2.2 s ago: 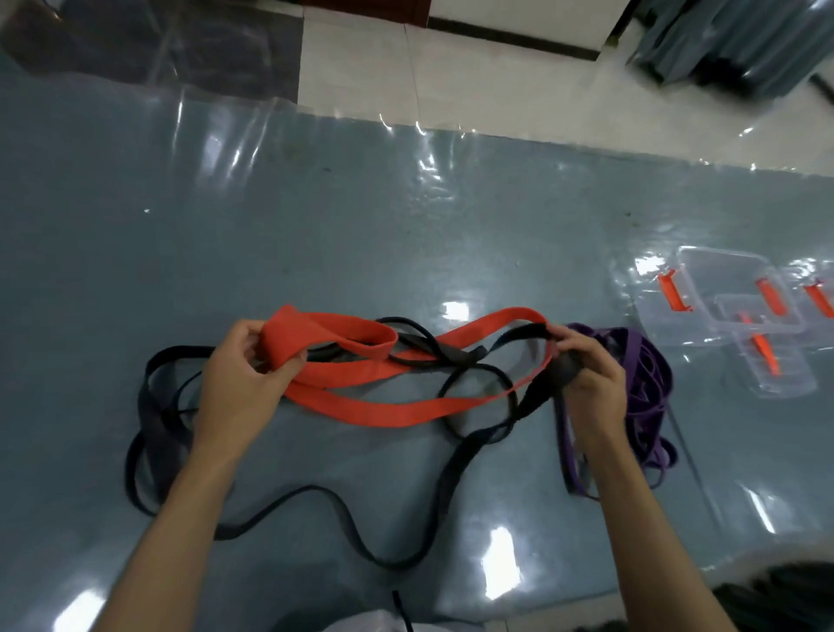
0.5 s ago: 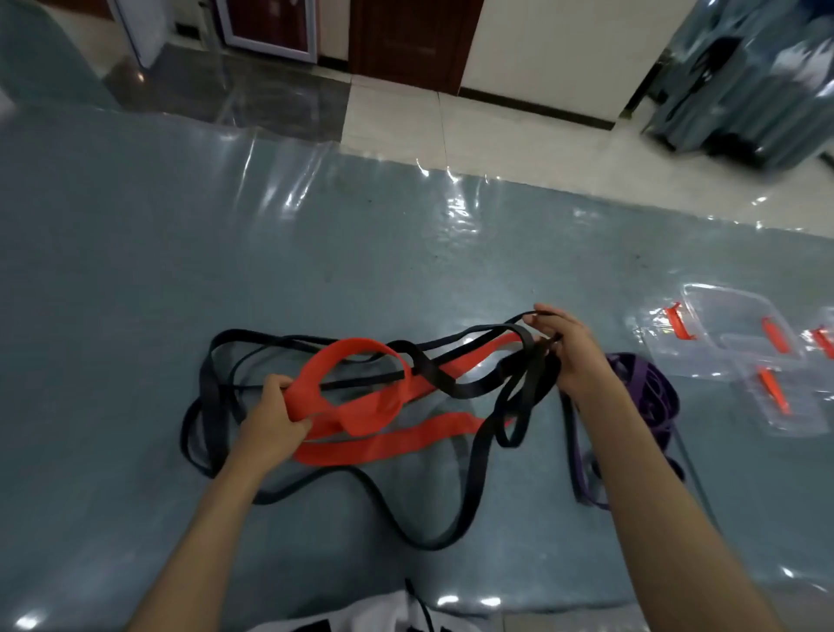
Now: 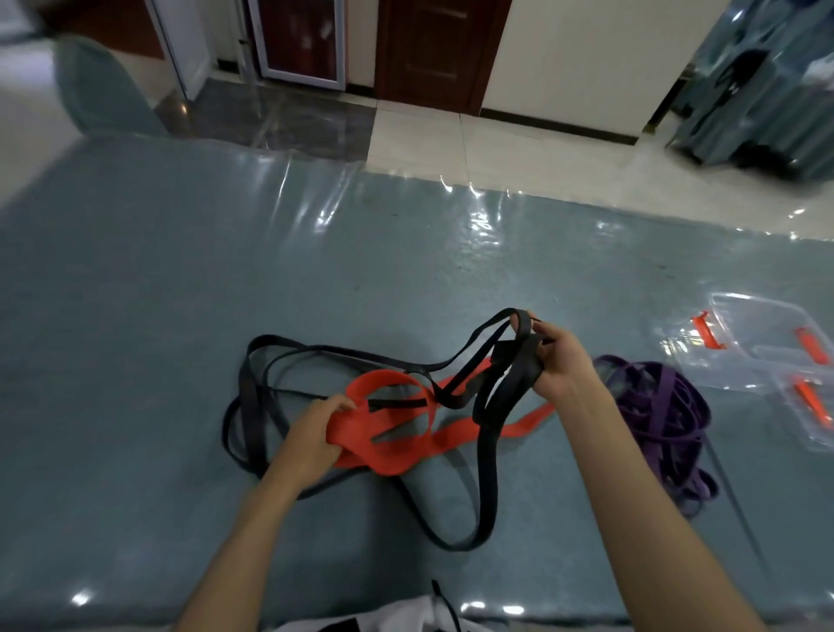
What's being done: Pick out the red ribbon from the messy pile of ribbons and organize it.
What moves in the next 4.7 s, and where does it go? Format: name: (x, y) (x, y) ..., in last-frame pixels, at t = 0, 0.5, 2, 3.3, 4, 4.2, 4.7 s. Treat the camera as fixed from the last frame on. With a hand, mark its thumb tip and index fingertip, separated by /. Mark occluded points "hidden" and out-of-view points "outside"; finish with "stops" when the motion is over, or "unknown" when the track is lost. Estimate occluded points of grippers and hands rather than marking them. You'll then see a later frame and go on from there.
red ribbon: (397, 437) (424, 433) (470, 414) (478, 411) (545, 411) (547, 423) (599, 475)
black ribbon: (450, 388) (432, 380) (355, 408) (330, 401) (316, 393) stops
left hand: (335, 452)/(356, 414) (377, 446)/(405, 416) (347, 399)/(348, 377) (302, 367)/(290, 350) (389, 434)/(361, 384) (490, 491)/(476, 403) (557, 506)/(597, 444)
right hand: (525, 326)/(519, 314) (525, 309)/(527, 315) (396, 434)/(398, 423) (491, 430)/(483, 419) (597, 389)/(593, 368) (590, 418)/(582, 392) (670, 524)/(642, 488)

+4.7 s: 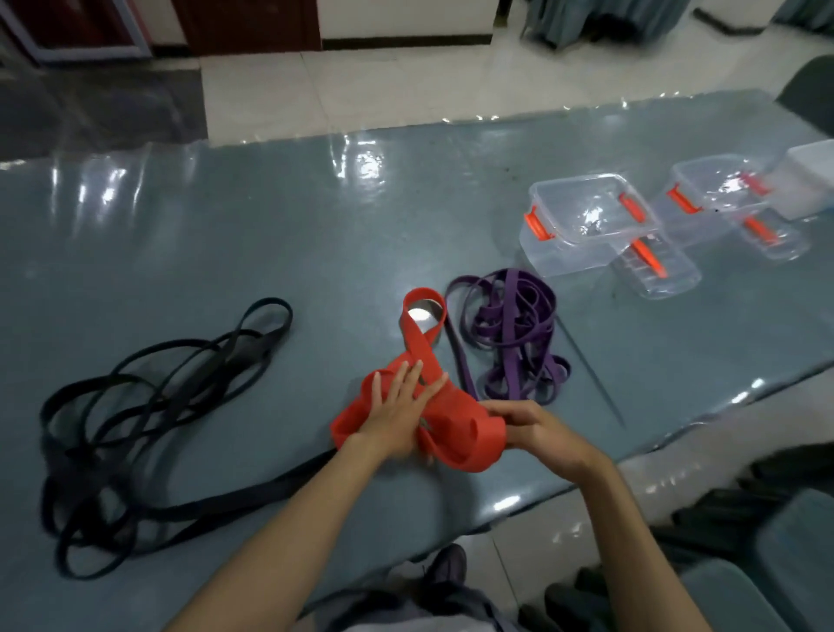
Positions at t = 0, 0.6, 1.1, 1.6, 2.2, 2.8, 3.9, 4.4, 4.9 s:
red ribbon: (437, 407) (525, 391) (552, 342) (716, 335) outside outside outside outside outside
left hand: (419, 445)/(442, 374) (471, 405)/(489, 398) (496, 359)/(505, 347) (688, 353)/(697, 325) outside outside outside outside outside
right hand: (487, 433)/(460, 409) (593, 399)/(567, 372) (610, 345)/(601, 342) (721, 336)/(702, 337) outside outside outside outside outside

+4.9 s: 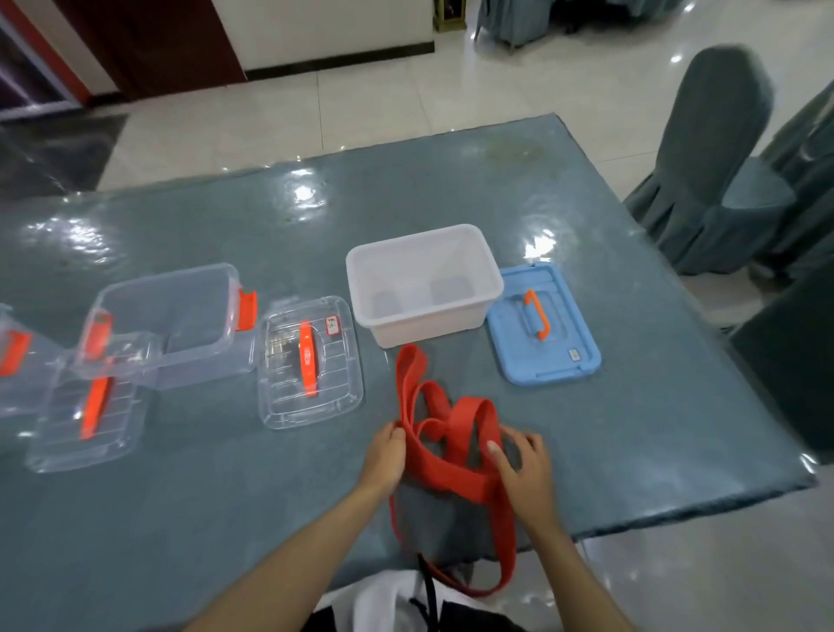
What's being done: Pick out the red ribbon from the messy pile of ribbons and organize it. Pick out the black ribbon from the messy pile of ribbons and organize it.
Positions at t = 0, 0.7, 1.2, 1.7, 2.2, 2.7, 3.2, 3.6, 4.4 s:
red ribbon: (452, 463) (430, 446) (414, 459) (425, 446) stops
left hand: (398, 437)/(409, 432) (396, 455)/(395, 420) (344, 458)/(339, 426) (67, 558)/(71, 532) outside outside outside outside outside
right hand: (491, 451)/(499, 432) (504, 409)/(497, 397) (427, 428)/(421, 419) (203, 487)/(205, 475) outside outside outside outside outside

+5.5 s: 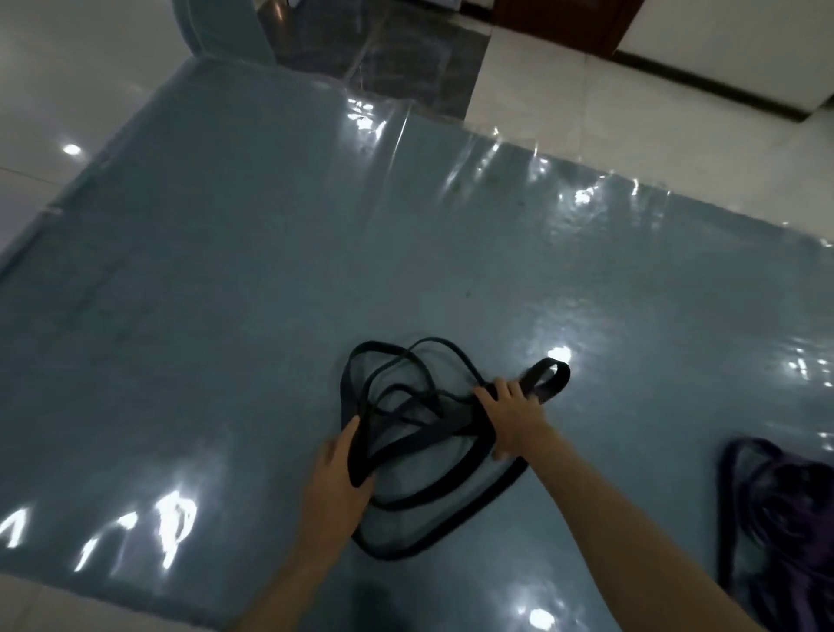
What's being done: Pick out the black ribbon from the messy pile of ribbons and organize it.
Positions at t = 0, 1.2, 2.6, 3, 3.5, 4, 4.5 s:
black ribbon: (437, 430) (658, 581) outside outside outside outside outside
left hand: (377, 471)/(352, 414) (664, 596)/(696, 555) outside outside outside outside outside
right hand: (496, 453)/(481, 387) outside outside outside outside outside outside

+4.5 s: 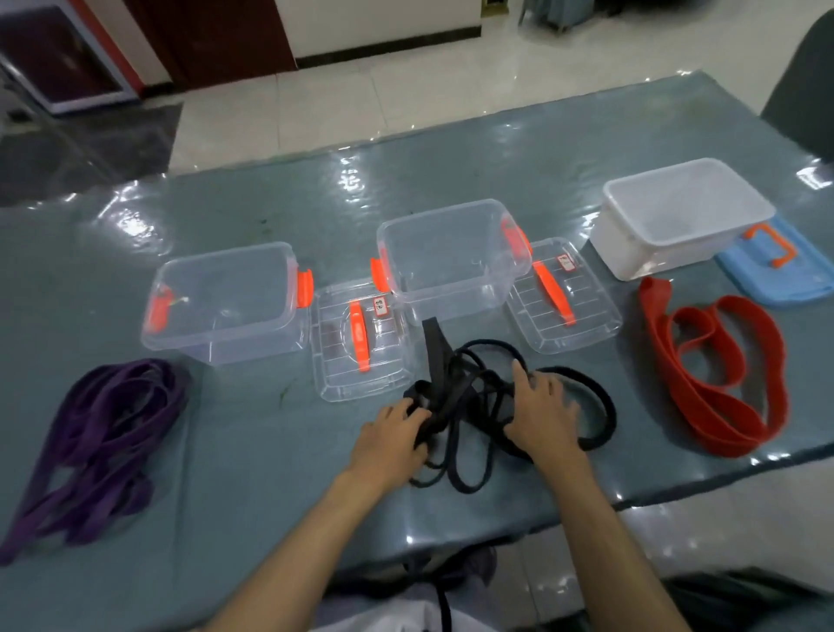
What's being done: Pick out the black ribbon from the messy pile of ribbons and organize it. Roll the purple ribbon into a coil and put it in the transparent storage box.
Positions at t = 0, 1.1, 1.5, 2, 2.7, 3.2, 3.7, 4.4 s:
black ribbon: (476, 404) (434, 419) stops
purple ribbon: (102, 443) (102, 443) (114, 441) (128, 440) (228, 478) (248, 483) (253, 480) (184, 473)
left hand: (422, 444)/(427, 409) (119, 473)/(74, 409) (123, 468)/(109, 430) (132, 464)/(124, 437) (221, 487)/(222, 462) (115, 516)/(105, 502) (114, 482)/(105, 479) outside
right hand: (506, 425)/(522, 358) (168, 497)/(181, 460) (183, 506)/(198, 474) (172, 492)/(196, 457) (282, 465)/(270, 460) (295, 457)/(303, 456) (312, 456)/(330, 435) (234, 429)/(228, 420)

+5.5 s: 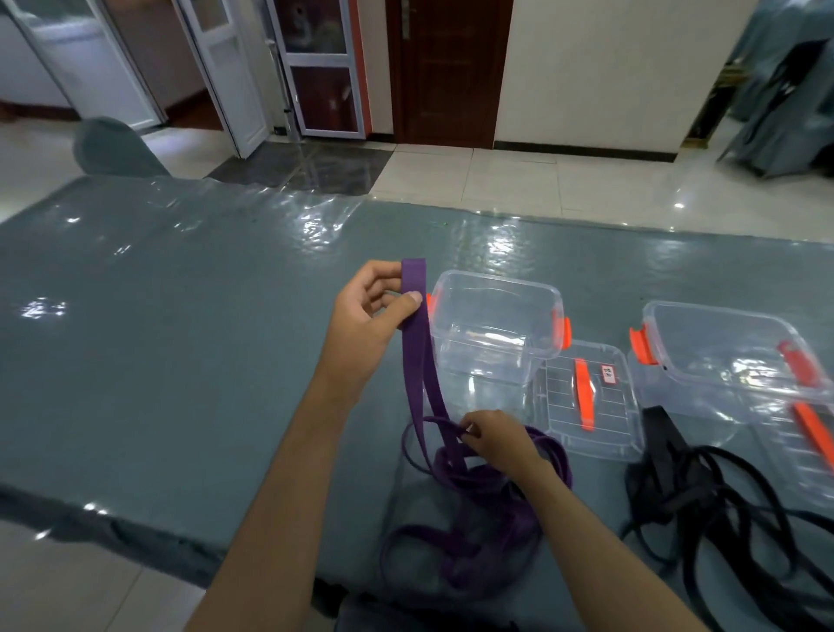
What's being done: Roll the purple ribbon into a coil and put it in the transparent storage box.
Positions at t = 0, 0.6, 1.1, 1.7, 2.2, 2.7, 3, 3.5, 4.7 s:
purple ribbon: (467, 469) (467, 472) (456, 466) (465, 433) (474, 420) (442, 397) (439, 394) (432, 388) (424, 388)
left hand: (415, 295)/(415, 277) (387, 294)/(389, 277) (353, 262)/(346, 250) (413, 361)/(422, 334) (450, 325)/(452, 316) (408, 252)/(413, 249) (382, 230)/(387, 228) (365, 218)/(368, 213) (362, 238)/(363, 236)
right hand: (464, 436)/(459, 429) (507, 423)/(504, 390) (434, 438)/(433, 432) (454, 337)/(461, 341) (434, 314)/(429, 299) (492, 440)/(484, 432) (500, 467)/(502, 460) (492, 464)/(495, 462) (474, 484)/(490, 494)

